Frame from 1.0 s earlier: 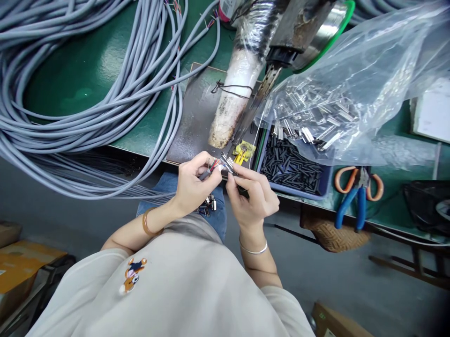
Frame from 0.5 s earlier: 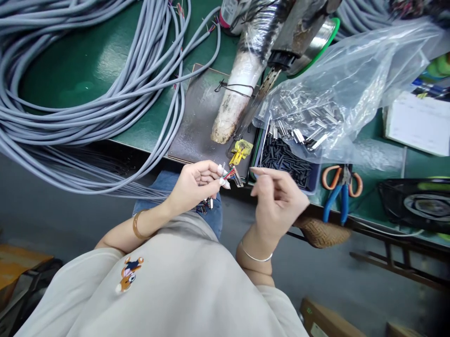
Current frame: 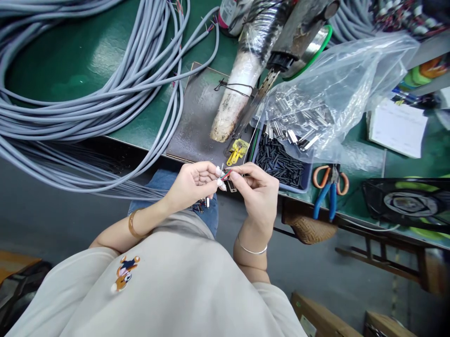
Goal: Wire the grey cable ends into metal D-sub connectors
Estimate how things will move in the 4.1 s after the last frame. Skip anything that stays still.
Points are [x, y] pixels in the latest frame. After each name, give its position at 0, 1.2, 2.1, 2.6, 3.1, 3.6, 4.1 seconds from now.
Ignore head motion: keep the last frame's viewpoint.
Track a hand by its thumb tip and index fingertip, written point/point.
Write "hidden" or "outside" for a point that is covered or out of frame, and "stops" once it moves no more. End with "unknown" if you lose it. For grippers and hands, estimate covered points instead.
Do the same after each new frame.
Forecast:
grey cable with metal D-sub connector: [224, 175] [221, 183] [228, 184] [225, 179] [219, 169] [219, 163] [221, 155]
thin silver solder wire: [256, 148] [258, 154] [258, 146] [257, 151] [253, 144] [255, 138] [254, 132]
left hand: [224, 187]/[221, 178] [219, 188]/[221, 181] [235, 192]/[222, 185] [234, 184]/[218, 182] [220, 169]/[210, 170] [223, 169]/[214, 171] [221, 160]/[217, 163]
right hand: [229, 172]/[227, 174] [221, 193]/[214, 187] [231, 178]/[227, 187] [231, 183]/[227, 180] [234, 181]/[234, 180] [229, 173]/[231, 175] [231, 164]/[233, 167]

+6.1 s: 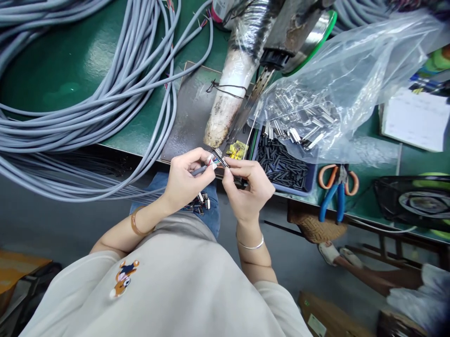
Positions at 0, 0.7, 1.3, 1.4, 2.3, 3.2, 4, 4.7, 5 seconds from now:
grey cable with metal D-sub connector: [214, 160] [215, 161] [216, 167] [216, 167] [215, 161] [215, 160] [214, 157] [215, 159] [219, 168]
thin silver solder wire: [251, 134] [248, 136] [263, 155] [257, 146] [250, 136] [248, 134] [245, 131] [247, 135] [249, 141]
left hand: [214, 168]/[212, 171] [214, 168]/[211, 171] [219, 172]/[210, 171] [219, 172]/[209, 172] [217, 168]/[210, 169] [219, 166]/[212, 167] [214, 161]/[208, 166] [214, 166]/[209, 169] [226, 176]/[211, 174]
right hand: [225, 169]/[226, 174] [221, 169]/[221, 174] [281, 186]/[298, 177] [248, 178]/[253, 172] [226, 172]/[229, 175] [226, 167]/[226, 170] [223, 166]/[224, 169] [223, 169]/[223, 176] [228, 184]/[233, 189]

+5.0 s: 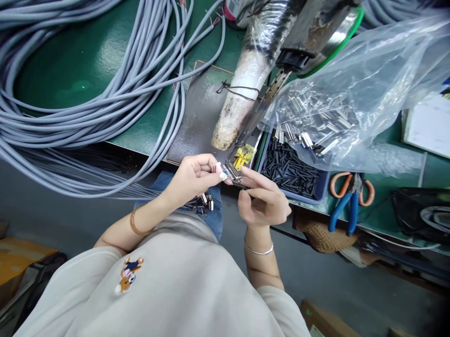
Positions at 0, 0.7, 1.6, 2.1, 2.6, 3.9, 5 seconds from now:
grey cable with metal D-sub connector: [225, 171] [223, 182] [219, 179] [220, 174] [221, 175] [222, 160] [221, 161]
thin silver solder wire: [258, 144] [262, 152] [278, 169] [257, 150] [258, 148] [257, 140] [256, 138]
left hand: [233, 180]/[217, 177] [218, 184]/[210, 179] [224, 191]/[217, 186] [229, 184]/[218, 179] [230, 185]/[216, 180] [226, 165]/[215, 165] [222, 168]/[219, 171]
right hand: [234, 188]/[239, 194] [240, 188]/[244, 192] [297, 195]/[297, 189] [229, 185]/[230, 189] [230, 184]/[229, 188] [232, 174]/[232, 178] [231, 172]/[231, 176]

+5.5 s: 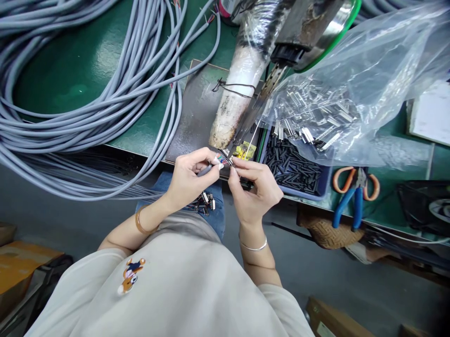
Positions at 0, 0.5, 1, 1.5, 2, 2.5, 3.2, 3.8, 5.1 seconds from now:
grey cable with metal D-sub connector: [221, 160] [220, 159] [218, 160] [221, 159] [219, 161] [218, 196] [226, 186] [229, 189] [224, 177]
thin silver solder wire: [255, 136] [254, 134] [255, 136] [254, 132] [254, 137] [327, 167] [292, 157] [266, 150] [262, 150]
small black sleeve: hidden hidden hidden hidden hidden hidden [296, 161] [240, 182] hidden
left hand: [222, 167]/[218, 170] [222, 167]/[215, 168] [220, 167]/[215, 168] [223, 166]/[217, 167] [221, 169]/[214, 170] [213, 202]/[214, 201] [230, 195]/[221, 187] [229, 192]/[225, 189] [225, 187]/[222, 186]
right hand: [231, 169]/[231, 172] [230, 169]/[230, 172] [226, 171]/[227, 176] [229, 166]/[229, 168] [227, 169]/[227, 173] [316, 211]/[299, 205] [292, 163]/[293, 167] [244, 180]/[239, 185] [233, 182]/[233, 170]

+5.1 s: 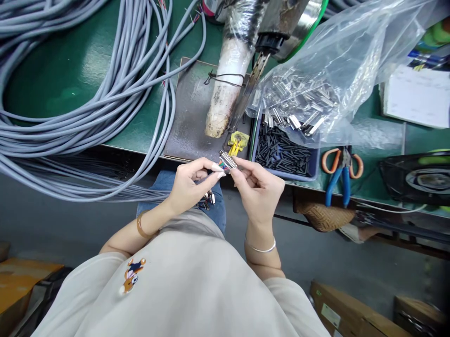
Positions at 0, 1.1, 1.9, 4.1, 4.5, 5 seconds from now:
grey cable with metal D-sub connector: [222, 166] [216, 153] [218, 146] [198, 193] hidden hidden
grey cable with bare coloured wires: hidden hidden hidden hidden [128, 128] [229, 187]
thin silver solder wire: [256, 136] [252, 127] [246, 121] [295, 165] [284, 157] [261, 142]
left hand: [224, 174]/[222, 174] [219, 155]/[214, 160] [216, 151]/[218, 152] [193, 147]/[192, 145] [137, 139]/[125, 137] [223, 203]/[225, 204]
right hand: [231, 170]/[231, 158] [231, 164]/[231, 169] [229, 156]/[230, 157] [298, 209]/[296, 189] [296, 174]/[297, 163] [246, 170]/[244, 177]

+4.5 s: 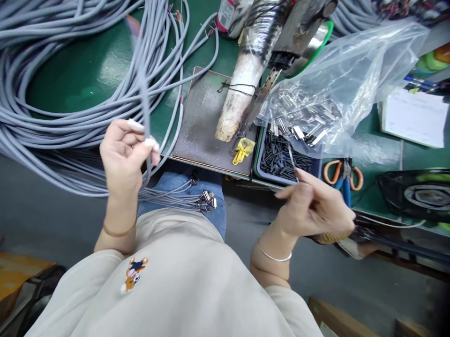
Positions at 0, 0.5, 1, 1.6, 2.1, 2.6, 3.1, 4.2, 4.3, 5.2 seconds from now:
grey cable with bare coloured wires: [147, 126] [236, 189] [230, 179] [223, 171] [225, 174] [225, 175] [225, 176] stops
thin silver solder wire: [292, 162] [270, 147] [267, 146] [265, 143] [259, 140] [258, 141] [259, 142] [262, 145] [262, 145] [264, 141]
left hand: [154, 136]/[143, 134] [229, 204]/[231, 206] [232, 184]/[229, 180] [227, 173]/[224, 172] [232, 174]/[230, 186] [232, 174]/[228, 188] [232, 175]/[227, 189] [234, 180]/[227, 193] [234, 181]/[228, 194] [233, 186]/[229, 184]
right hand: [303, 179]/[305, 168] [254, 173]/[251, 180] [242, 173]/[240, 178] [247, 169]/[243, 168] [236, 170]/[234, 173] [235, 171]/[233, 174] [233, 173]/[231, 172] [236, 176]/[232, 177] [236, 177]/[232, 178] [253, 165]/[248, 170]

